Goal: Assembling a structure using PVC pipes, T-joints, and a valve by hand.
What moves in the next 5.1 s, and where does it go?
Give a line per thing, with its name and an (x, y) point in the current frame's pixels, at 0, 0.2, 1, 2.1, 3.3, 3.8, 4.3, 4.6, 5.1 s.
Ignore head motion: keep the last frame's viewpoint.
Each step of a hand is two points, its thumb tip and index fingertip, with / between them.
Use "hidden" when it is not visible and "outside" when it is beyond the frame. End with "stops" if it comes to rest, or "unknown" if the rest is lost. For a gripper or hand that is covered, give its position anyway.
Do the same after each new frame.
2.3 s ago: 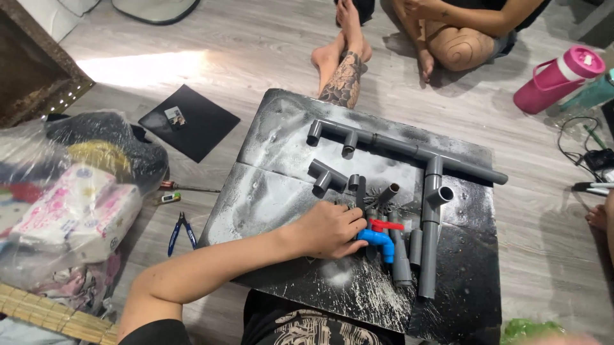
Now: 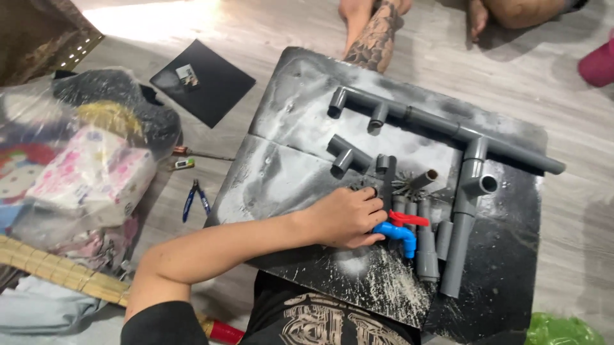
blue valve tap with red handle: (393, 231) (393, 233) (406, 203) (607, 171) (586, 180) (599, 174) (601, 174) (594, 168) (603, 171)
left hand: (382, 234)/(375, 218) (383, 236)/(377, 219) (391, 207)/(390, 189) (374, 153)/(370, 123) (345, 128)/(342, 105) (342, 125)/(343, 105) (343, 126)/(343, 104) (342, 126)/(343, 104) (339, 121)/(341, 101)

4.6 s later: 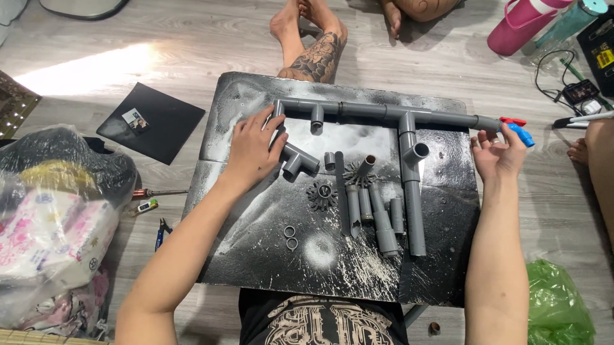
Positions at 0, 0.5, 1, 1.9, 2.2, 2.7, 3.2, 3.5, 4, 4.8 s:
blue valve tap with red handle: (508, 128) (516, 130) (508, 137) (500, 138) (503, 136) (505, 136) (501, 135) (498, 133) (498, 134) (492, 138)
long gray PVC pipe assembly: (394, 114) (397, 115) (395, 122) (394, 125) (393, 124) (394, 125) (393, 127) (391, 126) (391, 126) (383, 127)
left hand: (285, 136)/(282, 117) (280, 132)/(279, 114) (278, 129)/(279, 117) (275, 115)/(277, 108) (333, 97)/(330, 92) (393, 123)/(389, 112) (391, 125)/(388, 113) (391, 125)/(387, 112) (389, 127)/(384, 113) (316, 147)/(316, 136)
right hand: (506, 126)/(500, 122) (513, 119)/(502, 121) (501, 125)/(493, 130) (486, 127)/(487, 131) (485, 126)/(487, 130) (485, 124)/(487, 130) (483, 124)/(485, 129) (483, 124)/(484, 127) (488, 123)/(484, 128) (512, 141)/(515, 139)

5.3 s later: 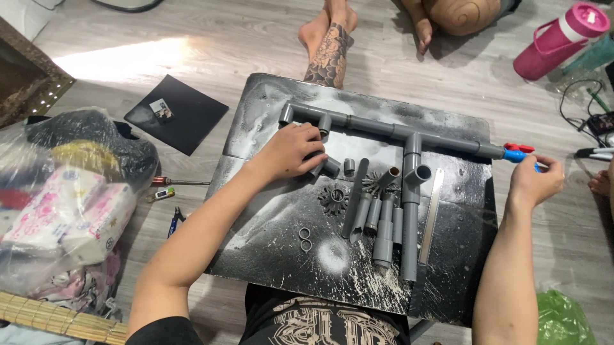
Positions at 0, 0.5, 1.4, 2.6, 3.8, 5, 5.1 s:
left hand: (324, 155)/(318, 149) (313, 133)/(315, 121) (309, 131)/(313, 114) (321, 141)/(317, 109) (329, 164)/(327, 142) (327, 168)/(321, 145) (327, 169)/(321, 145)
right hand: (534, 157)/(534, 158) (533, 161)/(532, 153) (542, 162)/(523, 156) (541, 161)/(522, 155) (568, 160)/(576, 159) (429, 153)/(438, 161) (427, 152)/(437, 161)

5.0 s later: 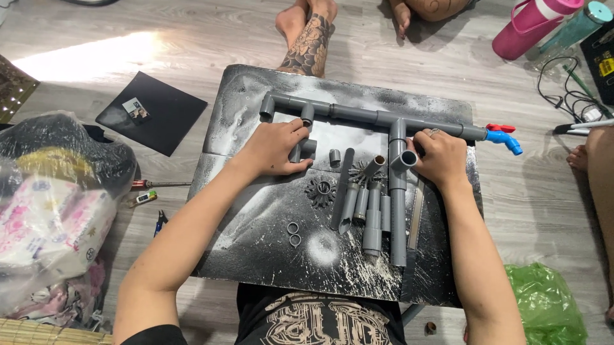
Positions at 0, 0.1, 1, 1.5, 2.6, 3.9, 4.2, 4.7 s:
steel ruler: (416, 213) (416, 213) (416, 213) (416, 213) (416, 213) (427, 217) (431, 214) (438, 214)
right hand: (411, 139)/(420, 147) (409, 139)/(420, 147) (415, 134)/(424, 143) (414, 131)/(424, 145) (415, 128)/(424, 144) (422, 167)/(428, 154) (429, 160)/(433, 144) (424, 146)/(416, 142)

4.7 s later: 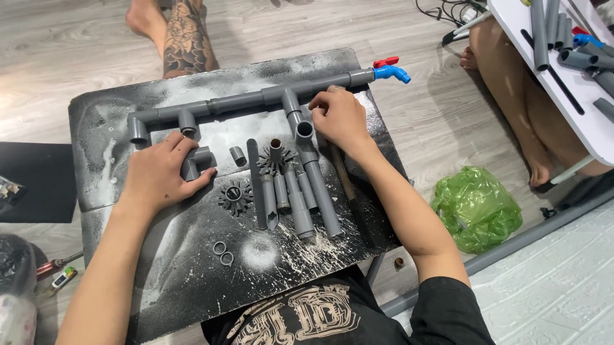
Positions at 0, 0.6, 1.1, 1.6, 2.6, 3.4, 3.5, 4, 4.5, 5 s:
gray PVC T-joint: (196, 162) (197, 163) (203, 166) (199, 165) (94, 125) (106, 130) (103, 129) (91, 131) (156, 157) (146, 137)
left hand: (213, 171)/(192, 149) (212, 172)/(194, 150) (214, 169)/(202, 151) (214, 167)/(205, 145) (106, 137)/(97, 107) (120, 140)/(106, 114) (117, 139)/(103, 114) (102, 131)/(95, 116) (197, 150)/(193, 163) (175, 155)/(200, 149)

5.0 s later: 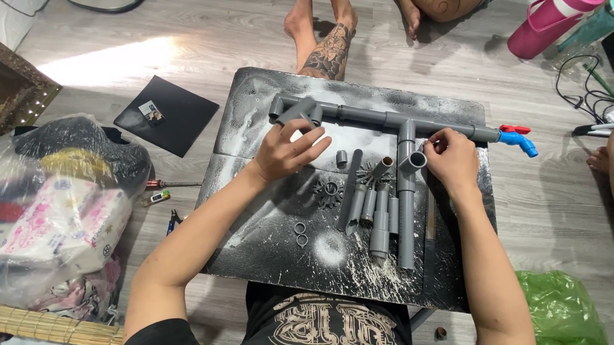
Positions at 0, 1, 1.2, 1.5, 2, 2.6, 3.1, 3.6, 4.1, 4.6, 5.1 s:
gray PVC T-joint: (296, 113) (302, 116) (290, 106) (272, 109) (300, 113) (295, 115) stops
left hand: (309, 135)/(331, 138) (322, 134)/(321, 143) (317, 128)/(318, 139) (315, 139)/(313, 141) stops

